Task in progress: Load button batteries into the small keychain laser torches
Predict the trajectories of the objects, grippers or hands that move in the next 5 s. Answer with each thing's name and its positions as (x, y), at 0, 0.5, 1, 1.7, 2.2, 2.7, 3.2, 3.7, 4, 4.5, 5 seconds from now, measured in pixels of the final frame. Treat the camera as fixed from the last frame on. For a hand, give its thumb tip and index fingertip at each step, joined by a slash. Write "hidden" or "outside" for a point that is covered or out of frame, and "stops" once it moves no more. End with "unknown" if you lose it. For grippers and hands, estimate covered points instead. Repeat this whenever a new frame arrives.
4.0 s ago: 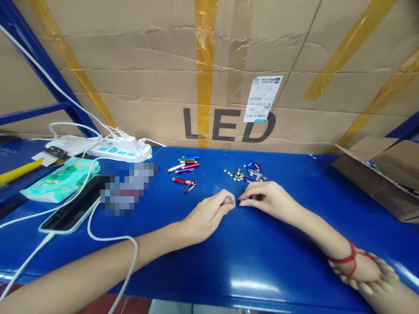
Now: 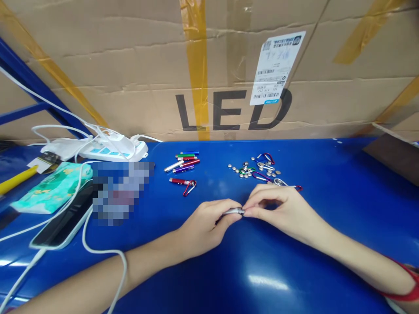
left hand: (240, 212)/(246, 216) (241, 216)/(249, 220) (241, 213)/(248, 216) (236, 214)/(239, 214) (238, 212)/(232, 216) (238, 212)/(233, 214) (237, 218)/(233, 222) (237, 218)/(246, 216) (235, 213)/(240, 209) (239, 218)/(237, 219) (239, 220)/(234, 220)
right hand: (241, 209)/(243, 213) (242, 216)/(247, 222) (240, 215)/(247, 220) (241, 213)/(243, 211) (243, 211)/(245, 214) (244, 209)/(245, 210) (240, 217)/(246, 217) (238, 225)/(247, 223) (240, 214)/(246, 208) (250, 215)/(248, 217) (251, 216)/(247, 216)

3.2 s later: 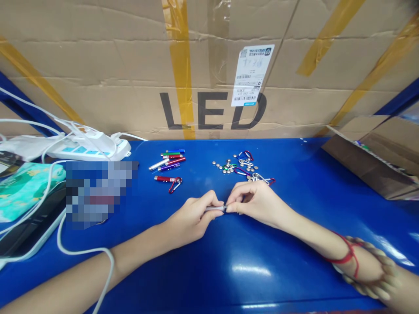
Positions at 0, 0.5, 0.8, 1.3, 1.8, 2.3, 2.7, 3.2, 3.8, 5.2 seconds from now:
silver keychain laser torch: (216, 208) (216, 207) (214, 202) (216, 208) (216, 208) (217, 213) (216, 211) (214, 206) (206, 195) (207, 193)
button battery: (225, 208) (224, 204) (223, 202) (227, 207) (227, 207) (226, 212) (225, 212) (223, 205) (224, 195) hidden
left hand: (219, 209)/(215, 213) (219, 209)/(227, 206) (217, 204)/(222, 201) (220, 208)/(219, 210) (221, 210)/(216, 211) (221, 213)/(217, 217) (218, 212)/(217, 217) (219, 207)/(219, 208) (213, 193)/(218, 192) (214, 195)/(216, 188)
right hand: (221, 208)/(227, 208) (219, 215)/(228, 213) (221, 205)/(227, 200) (230, 205)/(228, 207) (231, 206)/(228, 207) (229, 211)/(228, 212) (222, 211)/(225, 212) (222, 204)/(223, 206) (234, 180)/(236, 175) (248, 187)/(250, 177)

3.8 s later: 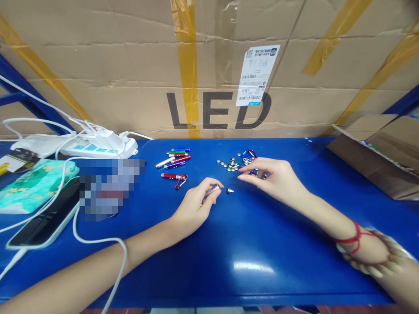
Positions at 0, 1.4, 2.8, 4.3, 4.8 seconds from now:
silver keychain laser torch: (211, 191) (213, 189) (225, 197) (227, 211) (227, 208)
button battery: hidden hidden (232, 197) (232, 212) (232, 207)
left hand: (219, 189)/(223, 189) (220, 190)/(222, 184) (226, 199)/(231, 203) (229, 213)/(228, 217) (229, 211)/(229, 214)
right hand: (240, 177)/(240, 173) (253, 185)/(254, 175) (233, 197)/(234, 197) (227, 216)/(243, 227) (227, 208)/(240, 224)

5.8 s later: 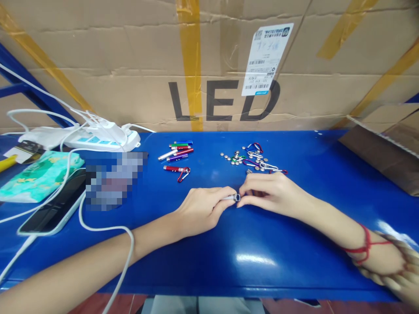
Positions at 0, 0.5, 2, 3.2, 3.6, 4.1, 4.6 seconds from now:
silver keychain laser torch: (231, 198) (234, 209) (232, 205) (225, 194) (224, 194) (226, 196) (227, 197)
button battery: (238, 198) (240, 210) hidden hidden hidden hidden hidden
left hand: (230, 197)/(235, 203) (232, 207)/(233, 214) (234, 205)/(237, 211) (228, 195)/(230, 197) (230, 195)/(230, 196) (231, 196)/(232, 198) (233, 198)/(234, 200)
right hand: (239, 204)/(242, 201) (238, 212)/(250, 211) (227, 205)/(243, 227) (251, 166)/(256, 170) (253, 170)/(251, 172) (237, 167)/(231, 157) (242, 163)/(236, 159)

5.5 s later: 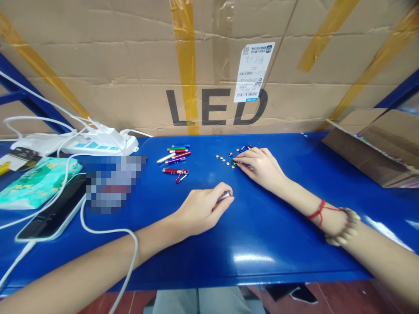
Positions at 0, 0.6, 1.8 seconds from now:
silver keychain laser torch: (224, 196) (224, 195) (216, 177)
left hand: (229, 196)/(230, 198) (229, 196)/(230, 198) (222, 182)/(222, 178)
right hand: (238, 163)/(233, 162) (238, 164)/(231, 160) (228, 178)/(221, 173)

